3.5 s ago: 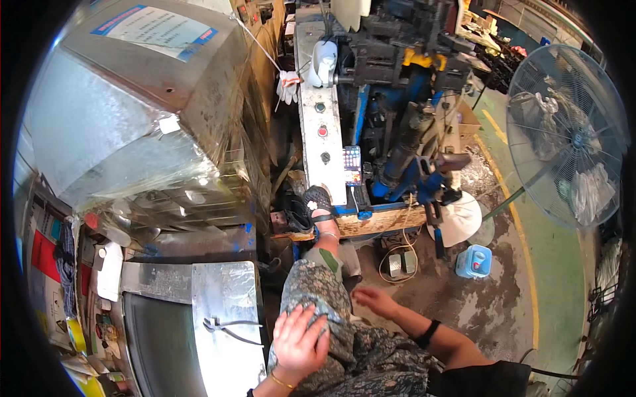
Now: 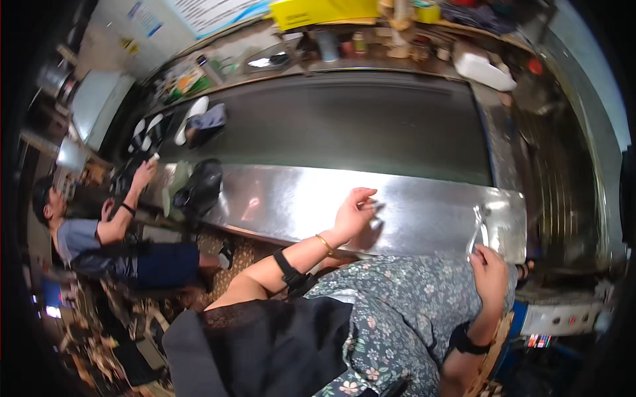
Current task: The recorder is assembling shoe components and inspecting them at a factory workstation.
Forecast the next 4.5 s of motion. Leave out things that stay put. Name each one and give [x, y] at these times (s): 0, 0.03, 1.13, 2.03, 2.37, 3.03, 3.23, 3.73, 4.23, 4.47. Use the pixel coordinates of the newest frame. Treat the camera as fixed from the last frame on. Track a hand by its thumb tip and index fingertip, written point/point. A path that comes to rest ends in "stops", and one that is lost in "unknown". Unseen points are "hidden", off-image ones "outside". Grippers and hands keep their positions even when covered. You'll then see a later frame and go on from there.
left hand: [375, 210]/[377, 195] [384, 206]/[386, 195] [308, 201]/[293, 181] stops
right hand: [476, 258]/[482, 249] [476, 257]/[483, 248] [507, 249]/[507, 242] [500, 231]/[500, 225] [503, 234]/[503, 228] [499, 225]/[497, 221] [496, 221]/[493, 218] [493, 216]/[490, 214] [501, 254]/[496, 254] [501, 257]/[496, 256]

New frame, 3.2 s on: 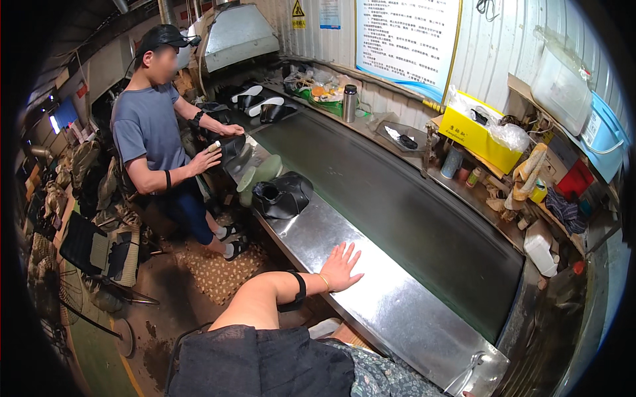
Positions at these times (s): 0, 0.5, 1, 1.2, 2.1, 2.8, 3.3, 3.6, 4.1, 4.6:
right hand: [478, 370]/[477, 367] [479, 365]/[477, 363] [468, 395]/[463, 393] [467, 396]/[462, 394] outside/[465, 396] stops

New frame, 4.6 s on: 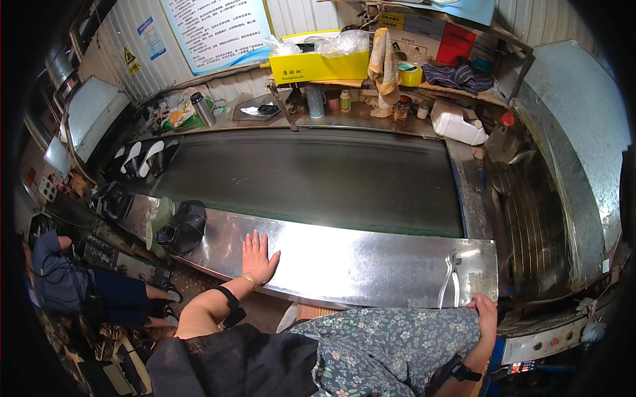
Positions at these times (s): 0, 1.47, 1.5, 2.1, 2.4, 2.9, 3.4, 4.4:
black ankle boot upper on a last with white insole: hidden [215, 165] [215, 165] [251, 171] [252, 171] [439, 264] [490, 387] [480, 374]
left hand: [277, 254]/[263, 235] [293, 258]/[291, 238] [295, 258]/[293, 237] [286, 173]/[256, 186] [282, 184]/[254, 191] [373, 291]/[379, 260] [494, 321]/[492, 338] [450, 357]/[472, 328]
right hand: [479, 298]/[473, 297] [483, 301]/[477, 299] [483, 302]/[478, 301] [484, 313]/[482, 310] [481, 309]/[480, 306] [476, 295]/[505, 271] [466, 369]/[483, 361] [454, 367]/[441, 357]

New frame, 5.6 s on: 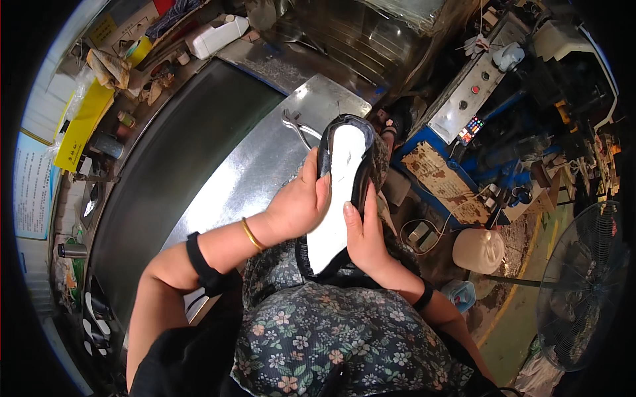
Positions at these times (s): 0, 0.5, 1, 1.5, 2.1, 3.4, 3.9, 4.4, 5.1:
black ankle boot upper on a last with white insole: [342, 194] [351, 200] [348, 199] [352, 199] [415, 193] [99, 286] stops
black ankle boot upper on a last with white insole: [169, 335] [169, 335] [169, 335] [169, 335] [169, 335] [169, 335] [169, 335] [212, 277] [309, 154]
left hand: [327, 181]/[312, 150] [331, 125]/[352, 124] [373, 159]/[379, 143] [379, 185]/[385, 137] [414, 247]/[434, 183] [309, 154]/[312, 142] [210, 212]/[206, 194] [202, 257]/[201, 263] [261, 230]/[233, 181]
right hand: [345, 208]/[372, 176] [361, 220]/[383, 186] [384, 154]/[368, 143] [386, 159]/[381, 138] [432, 181]/[431, 143] [368, 139]/[363, 136] [339, 191]/[337, 188] [336, 185]/[335, 183] [340, 115]/[329, 97]

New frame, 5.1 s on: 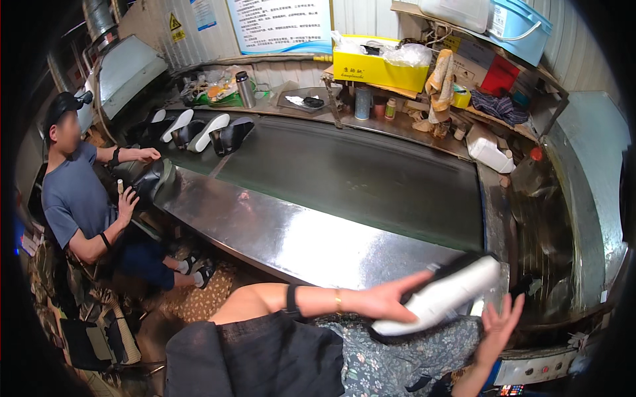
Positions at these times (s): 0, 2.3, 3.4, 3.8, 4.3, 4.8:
black ankle boot upper on a last with white insole: [437, 293] [499, 342] [504, 349] [501, 350] [487, 360] [479, 361]
left hand: [412, 320]/[430, 273] [476, 348]/[504, 321] [468, 365]/[507, 328] [463, 366]/[501, 335] [490, 353]/[519, 330] [477, 351]/[496, 329]
right hand: [504, 315]/[509, 298] [486, 347]/[503, 339] [491, 350]/[505, 339] [478, 361]/[496, 346] [454, 371]/[461, 362] [466, 364]/[466, 360]

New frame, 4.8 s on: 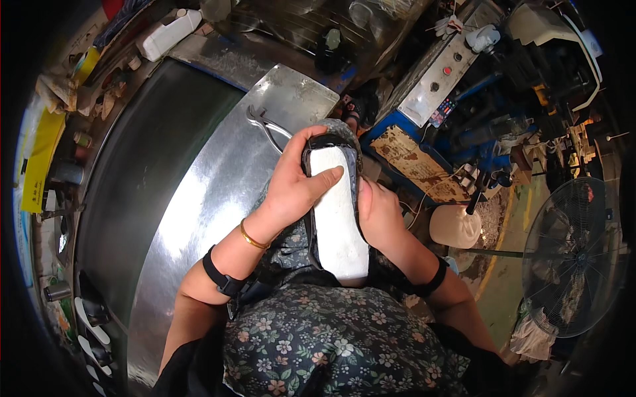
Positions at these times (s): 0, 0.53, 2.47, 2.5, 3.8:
black ankle boot upper on a last with white insole: [336, 210] [333, 204] [325, 218] [325, 216] [343, 209]
left hand: [338, 173]/[326, 132] [299, 152]/[307, 134] [359, 203]/[358, 142] [358, 203]/[357, 141] [328, 279]/[318, 207]
right hand: [355, 185]/[353, 177] [350, 200]/[354, 169] [352, 185]/[355, 144] [351, 185]/[355, 143] [342, 174]/[371, 132]

